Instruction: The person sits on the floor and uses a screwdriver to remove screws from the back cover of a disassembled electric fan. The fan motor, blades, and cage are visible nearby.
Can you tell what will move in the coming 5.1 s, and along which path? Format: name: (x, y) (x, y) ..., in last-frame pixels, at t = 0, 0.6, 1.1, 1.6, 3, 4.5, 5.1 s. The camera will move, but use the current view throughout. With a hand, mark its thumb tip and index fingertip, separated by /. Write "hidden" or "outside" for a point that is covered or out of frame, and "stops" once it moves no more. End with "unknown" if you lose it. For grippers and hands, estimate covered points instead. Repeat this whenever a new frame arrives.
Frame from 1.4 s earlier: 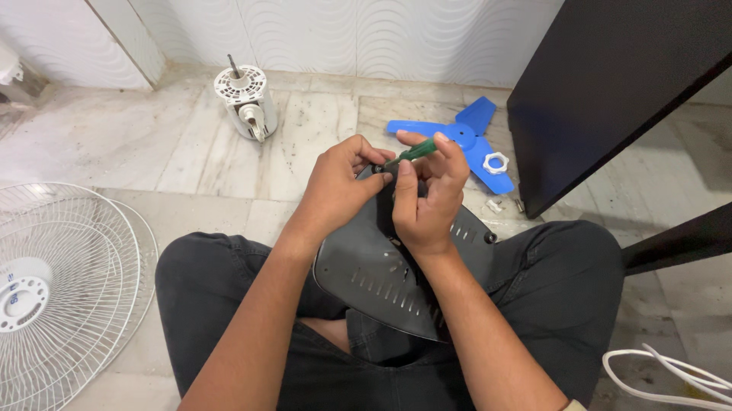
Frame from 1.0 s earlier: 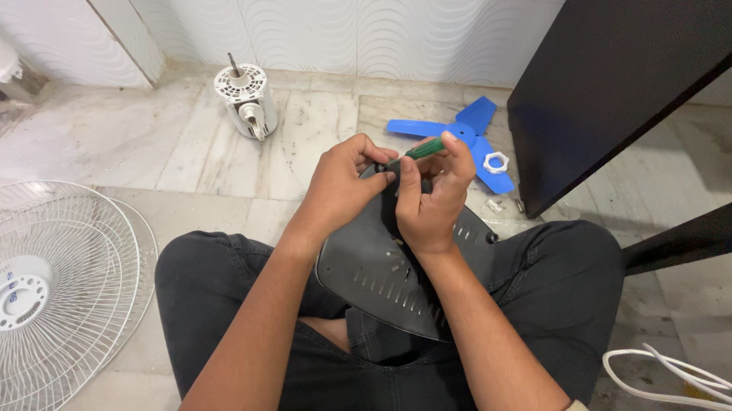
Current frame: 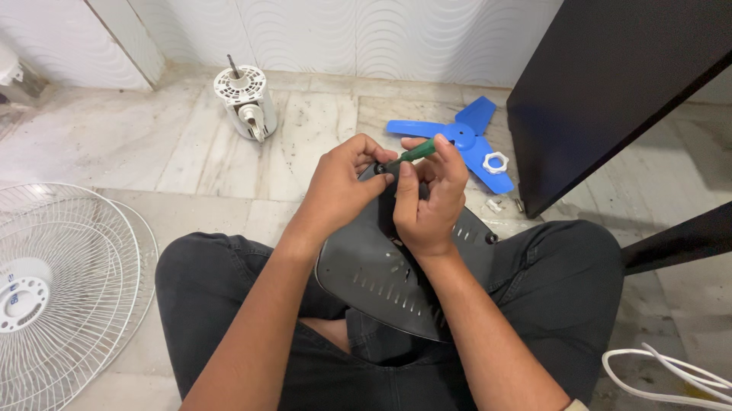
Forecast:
right hand: (405, 166)/(441, 137) (413, 164)/(451, 138) (411, 165)/(451, 132) (412, 168)/(455, 132) (415, 167)/(454, 132) (400, 157)/(445, 116) (402, 163)/(451, 118)

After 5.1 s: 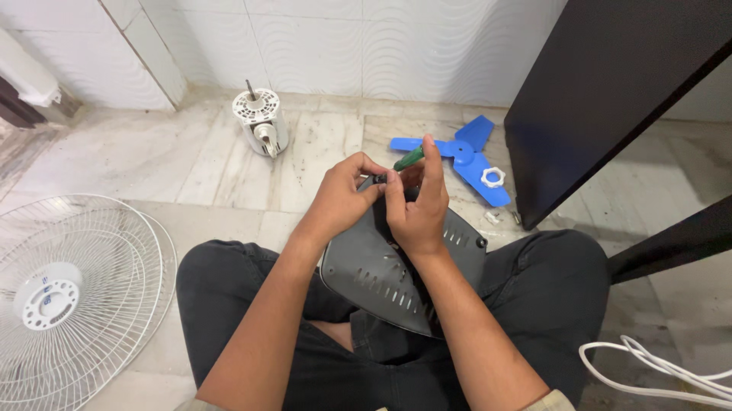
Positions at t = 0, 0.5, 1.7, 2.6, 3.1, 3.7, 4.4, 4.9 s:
left hand: (386, 186)/(381, 175) (386, 187)/(379, 175) (376, 185)/(379, 174) stops
right hand: (392, 174)/(432, 137) (393, 175)/(429, 136) (398, 172)/(431, 134) (395, 175)/(428, 141) (395, 172)/(425, 140) (394, 172)/(424, 140) (390, 174)/(428, 153) (389, 175)/(425, 157)

